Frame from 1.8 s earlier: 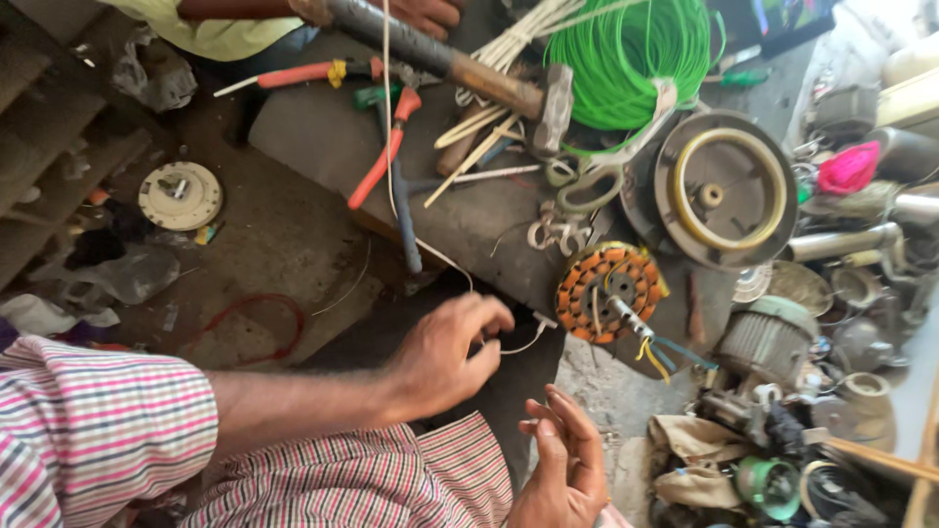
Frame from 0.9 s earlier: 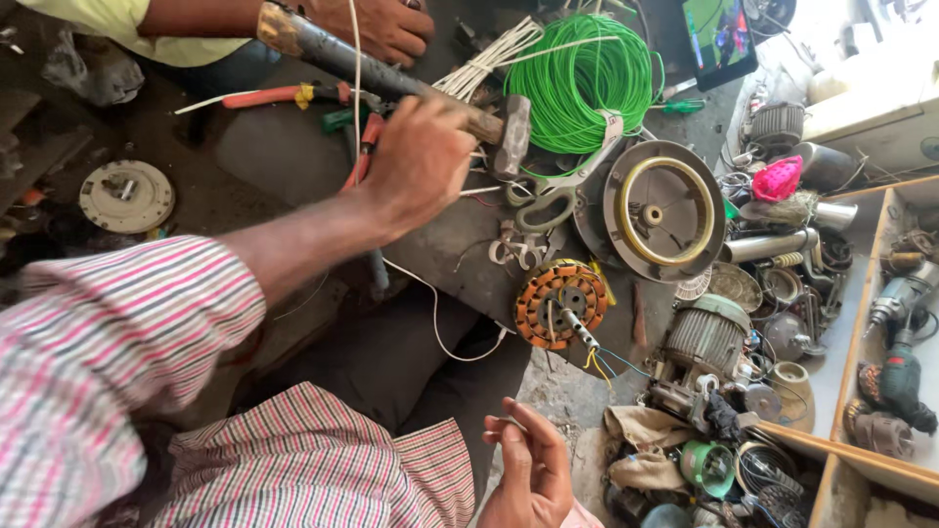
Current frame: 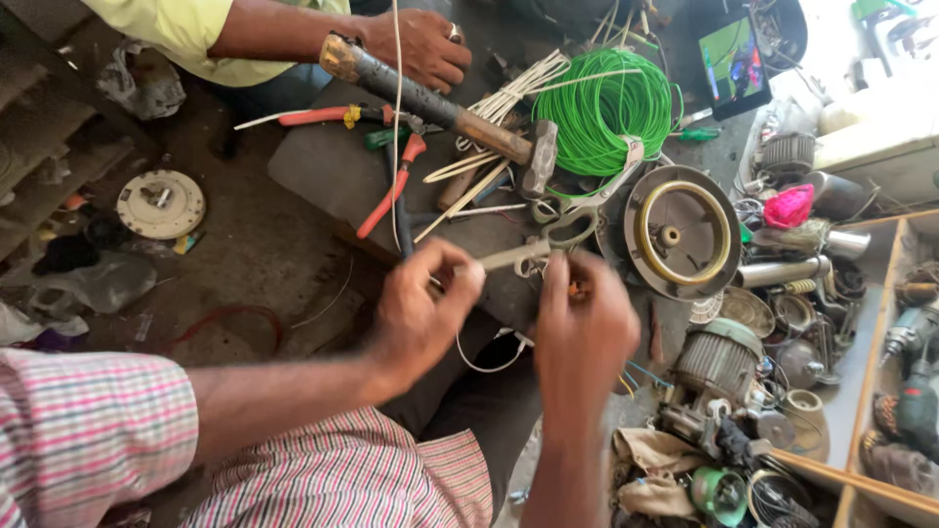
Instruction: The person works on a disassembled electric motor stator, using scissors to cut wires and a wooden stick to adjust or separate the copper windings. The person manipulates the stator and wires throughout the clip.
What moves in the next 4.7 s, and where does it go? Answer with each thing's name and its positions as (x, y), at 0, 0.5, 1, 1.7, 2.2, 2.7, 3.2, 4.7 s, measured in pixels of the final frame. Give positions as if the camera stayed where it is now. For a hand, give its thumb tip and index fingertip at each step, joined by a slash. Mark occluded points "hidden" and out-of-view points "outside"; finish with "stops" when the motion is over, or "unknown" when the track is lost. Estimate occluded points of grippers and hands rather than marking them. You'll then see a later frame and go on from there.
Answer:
green-handled scissors: (591, 204) (606, 225) (654, 227) (519, 423) (511, 447) (515, 448) (541, 421) (534, 368)
short cream-coloured stick: (508, 258) (493, 335) (517, 385) (538, 227) (560, 313) (582, 338) (588, 332) (570, 287)
left hand: (481, 271)/(475, 273) (467, 341)/(457, 336) (494, 392)/(486, 381) (546, 223)/(534, 227) (566, 294)/(565, 300) (579, 320)/(594, 333) (583, 321)/(602, 340) (564, 274)/(582, 284)
right hand: (558, 273)/(563, 272) (563, 237)/(583, 269) (623, 253)/(649, 264) (459, 485)/(480, 440) (463, 503)/(458, 489) (508, 503)/(462, 485) (524, 457)/(497, 457) (505, 404)/(498, 420)

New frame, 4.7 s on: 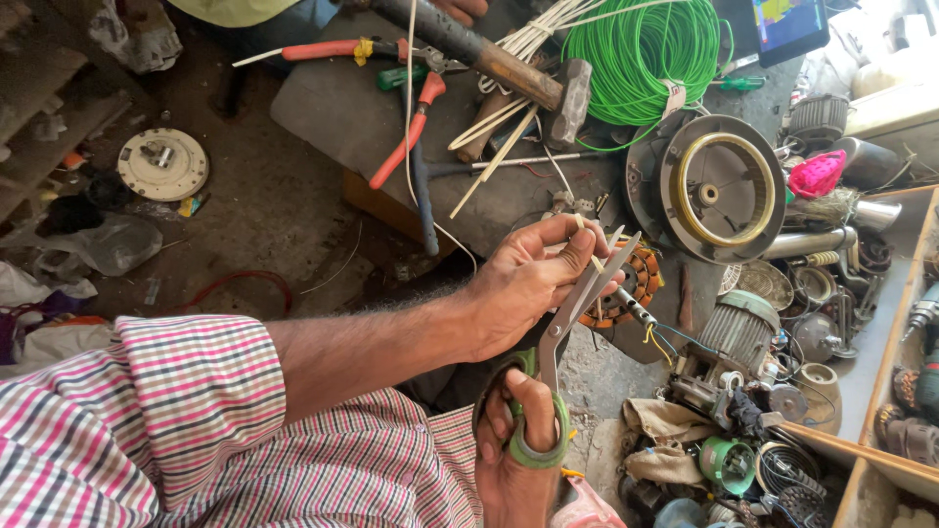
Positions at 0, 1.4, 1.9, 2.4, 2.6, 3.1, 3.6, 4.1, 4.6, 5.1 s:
green-handled scissors: (552, 337) (617, 191) stops
short cream-coloured stick: (593, 249) hidden (562, 426) (609, 464) (594, 455) (597, 427) (621, 357) (627, 381) hidden hidden
left hand: (586, 236)/(605, 246) (541, 265)/(550, 249) (551, 437)/(556, 422) (581, 406)/(578, 389) (585, 379)/(594, 355) (574, 336)/(629, 289) (570, 334)/(626, 301) (631, 295)/(657, 271) (591, 302)/(615, 285) (435, 323)/(477, 334)
right hand: (522, 375)/(514, 392) (556, 256)/(591, 228) (562, 434)/(562, 424) (637, 471)/(636, 477) (628, 453)/(634, 450) (620, 424)/(630, 419) (624, 375)/(625, 368) (631, 402)/(638, 397) (547, 440)/(526, 436) (519, 434)/(483, 428)

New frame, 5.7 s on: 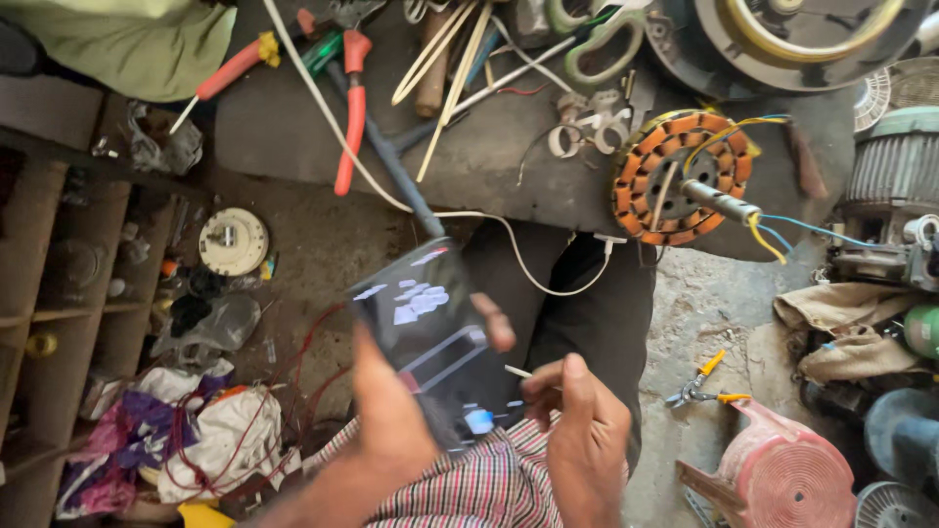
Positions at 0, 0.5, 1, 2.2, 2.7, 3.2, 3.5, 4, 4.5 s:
copper-wound motor stator: (681, 177) (681, 177) (681, 177) (681, 177) (734, 199) (732, 187) (744, 172) stops
short cream-coloured stick: (519, 373) (635, 76) outside hidden (849, 207) (843, 183) (789, 269) (700, 265) (624, 262)
black smartphone: (437, 345) (361, 386) hidden hidden hidden hidden hidden hidden hidden
left hand: (367, 288)/(475, 297) (367, 401)/(360, 357) (341, 428)/(333, 402) (395, 355)/(418, 302) (850, 135)/(870, 105) (693, 178)/(693, 156) (670, 258)/(664, 228) (656, 283)/(689, 225) (664, 231)/(651, 245)
right hand: (583, 361)/(538, 383) (628, 138)/(627, 97) outside (728, 272)/(746, 259) (769, 223)/(811, 206) (786, 229)/(813, 194) (742, 281)/(757, 275) (648, 263)/(632, 259) (651, 256)/(633, 255)

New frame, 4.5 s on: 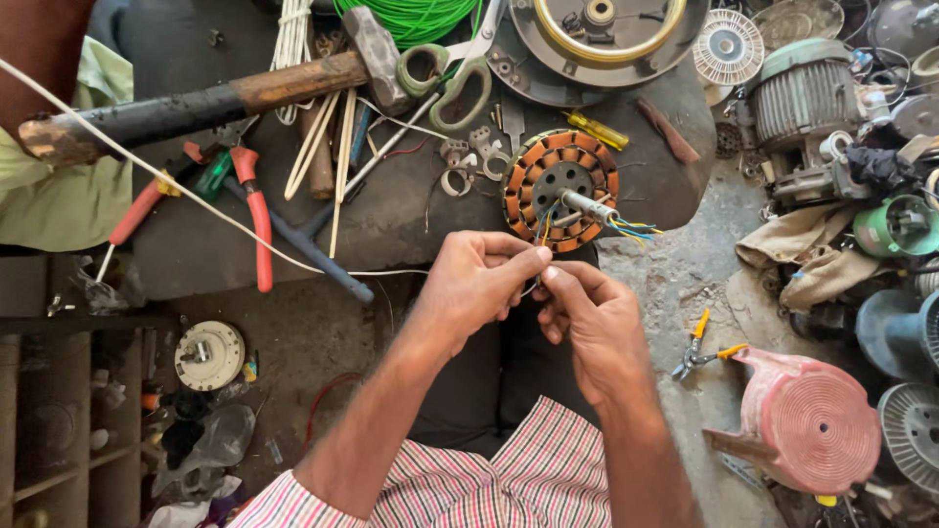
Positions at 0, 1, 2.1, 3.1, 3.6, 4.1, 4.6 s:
copper-wound motor stator: (560, 191) (560, 191) (587, 183) (573, 180) (568, 181) (581, 194) (563, 189)
short cream-coloured stick: (534, 285) (558, 264) hidden (585, 246) (614, 228) (656, 232) (670, 221)
left hand: (546, 251)/(547, 263) (541, 246)/(523, 260) (559, 266)/(578, 255) (542, 250)/(569, 242) (542, 249)/(572, 231) (599, 268)/(603, 256) (548, 250)/(558, 237)
right hand: (554, 271)/(540, 275) (576, 257)/(576, 268) (584, 274)/(588, 269) (587, 261)/(579, 259) (577, 256)/(595, 236) (626, 273)/(635, 243) (639, 251)/(653, 236)

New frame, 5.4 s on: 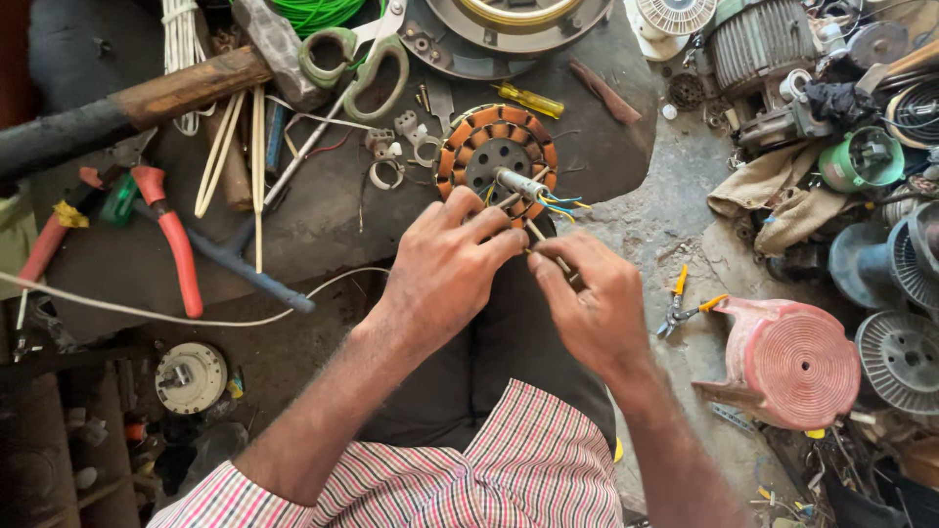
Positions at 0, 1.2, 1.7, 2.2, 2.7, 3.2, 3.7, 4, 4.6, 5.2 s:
copper-wound motor stator: (496, 161) (502, 167) (502, 167) (500, 168) (496, 230) (501, 197) (497, 171) (500, 163) (493, 161) (492, 167)
short cream-coloured stick: (546, 245) (558, 258) (565, 258) (556, 255) (553, 250) (551, 245) (548, 239) (534, 225) (532, 221) (561, 232)
left hand: (501, 254)/(518, 237) (505, 236)/(514, 224) (508, 240)/(514, 226) (502, 239)/(513, 224) (511, 308)/(525, 279) (510, 263)/(522, 241) (500, 231)/(508, 201) (488, 217)/(489, 200) (486, 218)/(492, 194) (469, 208)/(471, 186)
right hand: (539, 256)/(542, 248) (558, 279)/(568, 256) (563, 273)/(574, 254) (558, 270)/(566, 251) (544, 314)/(550, 292) (530, 263)/(544, 246) (522, 231)/(531, 212) (522, 230)/(531, 211) (517, 220)/(528, 201) (533, 212)/(541, 207)

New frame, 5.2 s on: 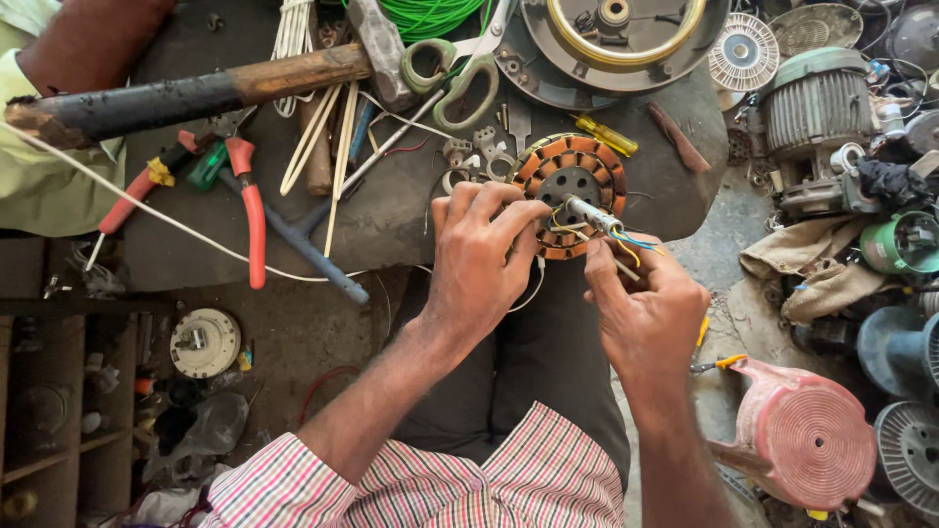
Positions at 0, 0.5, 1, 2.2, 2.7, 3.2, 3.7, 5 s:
short cream-coloured stick: (621, 267) (629, 274) hidden (603, 277) hidden hidden hidden hidden
left hand: (535, 229)/(542, 209) (555, 245)/(563, 226) (562, 263)/(573, 232) (589, 287)/(596, 263) (613, 260)/(605, 241) (606, 251)/(598, 247) (606, 261)/(605, 248) (610, 256)/(608, 249)
right hand: (597, 244)/(603, 239) (597, 247)/(592, 253) (587, 256)/(599, 247) (611, 287)/(617, 281) (637, 249)/(645, 242) (623, 262)/(633, 241) (628, 265)/(639, 259) (655, 244)/(635, 263)

